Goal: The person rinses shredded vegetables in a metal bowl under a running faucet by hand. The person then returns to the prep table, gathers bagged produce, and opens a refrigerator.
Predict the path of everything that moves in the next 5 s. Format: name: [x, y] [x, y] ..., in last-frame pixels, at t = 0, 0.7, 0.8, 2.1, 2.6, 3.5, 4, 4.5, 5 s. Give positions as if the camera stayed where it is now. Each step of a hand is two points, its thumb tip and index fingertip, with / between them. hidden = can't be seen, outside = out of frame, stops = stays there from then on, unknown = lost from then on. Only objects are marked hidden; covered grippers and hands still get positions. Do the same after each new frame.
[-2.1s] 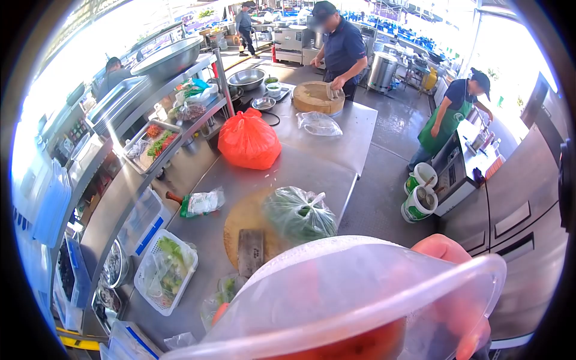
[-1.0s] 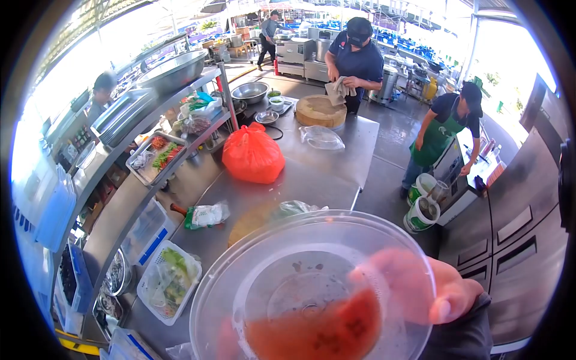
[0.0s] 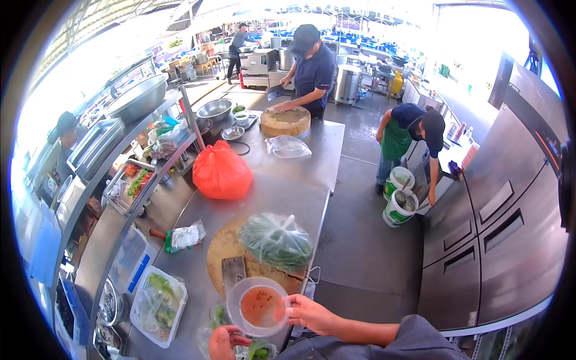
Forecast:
clear plastic bowl of reddish drink: [258, 306] [256, 325] [253, 326] [278, 311] [307, 316] [315, 327] [311, 328] [245, 320] [195, 315]
left hand: [222, 329]/[237, 329] [234, 335]/[241, 338] [233, 336]/[240, 339] [208, 322]/[212, 333] outside outside outside [174, 348]/[189, 348] [178, 330]/[189, 338]
right hand: [287, 309]/[281, 303] [290, 329]/[282, 316] [319, 325]/[313, 313] [355, 318]/[356, 321] [356, 318]/[358, 321] [356, 316]/[357, 318] [356, 315]/[358, 318] stops

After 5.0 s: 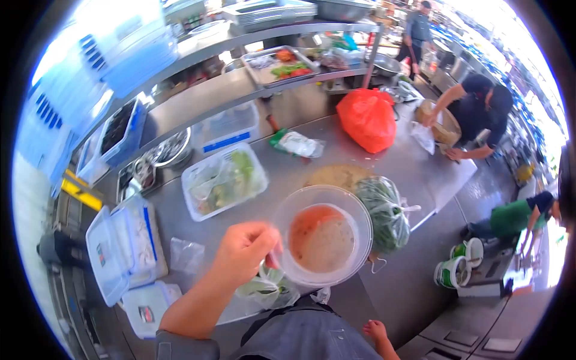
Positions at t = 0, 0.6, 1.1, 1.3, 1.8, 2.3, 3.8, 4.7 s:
clear plastic bowl of reddish drink: [321, 236] [184, 232] [173, 218] stops
clear bag of light green peppers: [267, 283] [267, 283] [267, 283] [267, 283] [267, 283] [261, 260] [256, 257] [228, 261]
tied bag of dark green vegetables: [384, 212] [384, 212] [384, 212] [384, 212] [384, 212] [384, 212] [374, 217] [344, 280]
left hand: [274, 234]/[277, 250] [182, 249]/[187, 252] [174, 229]/[177, 229] [178, 229]/[180, 229] [208, 251]/[208, 242] [257, 263]/[259, 258] [229, 248]/[228, 240] [180, 258]/[185, 257]
right hand: [369, 320]/[367, 322] [368, 313]/[367, 314] [366, 319]/[365, 324] [362, 328]/[372, 321] [360, 312]/[361, 313] [365, 311]/[365, 312] [388, 209]/[391, 216] [383, 266]/[385, 265]

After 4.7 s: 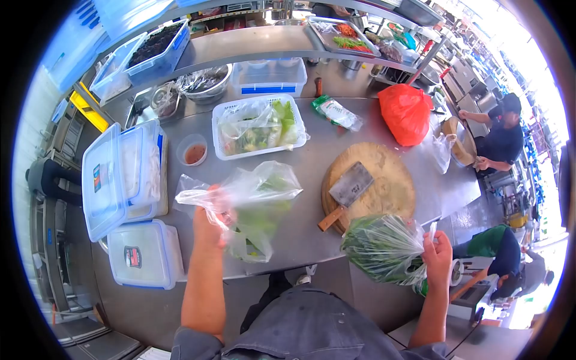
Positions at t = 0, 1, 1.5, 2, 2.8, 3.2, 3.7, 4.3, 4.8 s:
clear bag of light green peppers: [255, 209] [266, 188] [260, 194] [261, 187] [264, 190] [267, 187] [248, 185] [260, 189] [259, 189]
tied bag of dark green vegetables: [385, 247] [401, 252] [406, 217] [396, 210] stops
left hand: [215, 190]/[220, 190] [248, 200]/[237, 175] [240, 233]/[228, 212] [274, 196]/[256, 183] [222, 177]/[215, 172] [227, 184]/[224, 179] [173, 176]/[185, 176] [253, 205]/[250, 189] [263, 216]/[267, 205]
right hand: [428, 238]/[427, 238] [434, 244]/[432, 247] [436, 206]/[434, 208] [415, 214]/[416, 214] [423, 222]/[435, 216] [278, 208]/[286, 171] [309, 123]/[312, 117] [248, 188]/[249, 188] [242, 200]/[240, 191]

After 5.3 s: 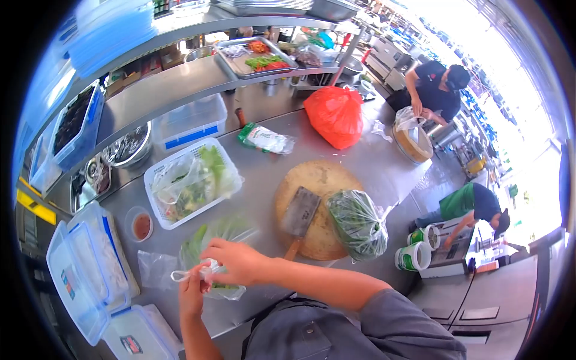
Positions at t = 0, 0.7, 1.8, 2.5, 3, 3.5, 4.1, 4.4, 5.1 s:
clear bag of light green peppers: [216, 254] [223, 250] [224, 246] [223, 254] [219, 299] outside hidden hidden hidden
tied bag of dark green vegetables: [358, 224] [358, 224] [358, 224] [353, 220] [349, 222] [320, 285] outside outside hidden
left hand: [195, 269]/[207, 267] [206, 272]/[205, 273] [178, 265]/[187, 260] [212, 255]/[208, 256] [188, 327]/[183, 323] outside unknown
right hand: [213, 270]/[209, 263] [207, 264]/[213, 270] [210, 258]/[211, 263] [373, 226]/[386, 216] [373, 218]/[377, 216] [340, 306]/[340, 299] outside unknown

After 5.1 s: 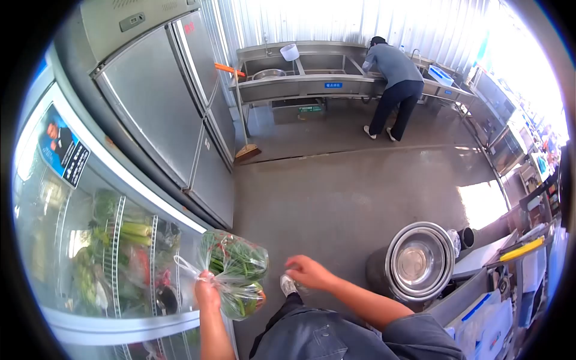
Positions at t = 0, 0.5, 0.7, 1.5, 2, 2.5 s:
clear bag of light green peppers: [239, 297] [221, 258] [233, 253] [269, 208] [320, 142] [348, 155]
tied bag of dark green vegetables: [236, 256] [225, 235] [232, 235] [256, 203] [303, 152] [329, 156]
stainless steel refrigerator door: [155, 103] [155, 103] [155, 103] [145, 105] [164, 83] [194, 129]
left hand: [206, 273]/[207, 272] [210, 237]/[212, 244] [221, 237]/[219, 246] [266, 206]/[274, 211] [313, 151]/[318, 154] [343, 155]/[345, 159]
right hand: [289, 273]/[289, 265] [365, 184]/[364, 185] [310, 118]/[310, 121] [185, 80]/[186, 79] [212, 78]/[208, 71] [281, 92]/[269, 92]

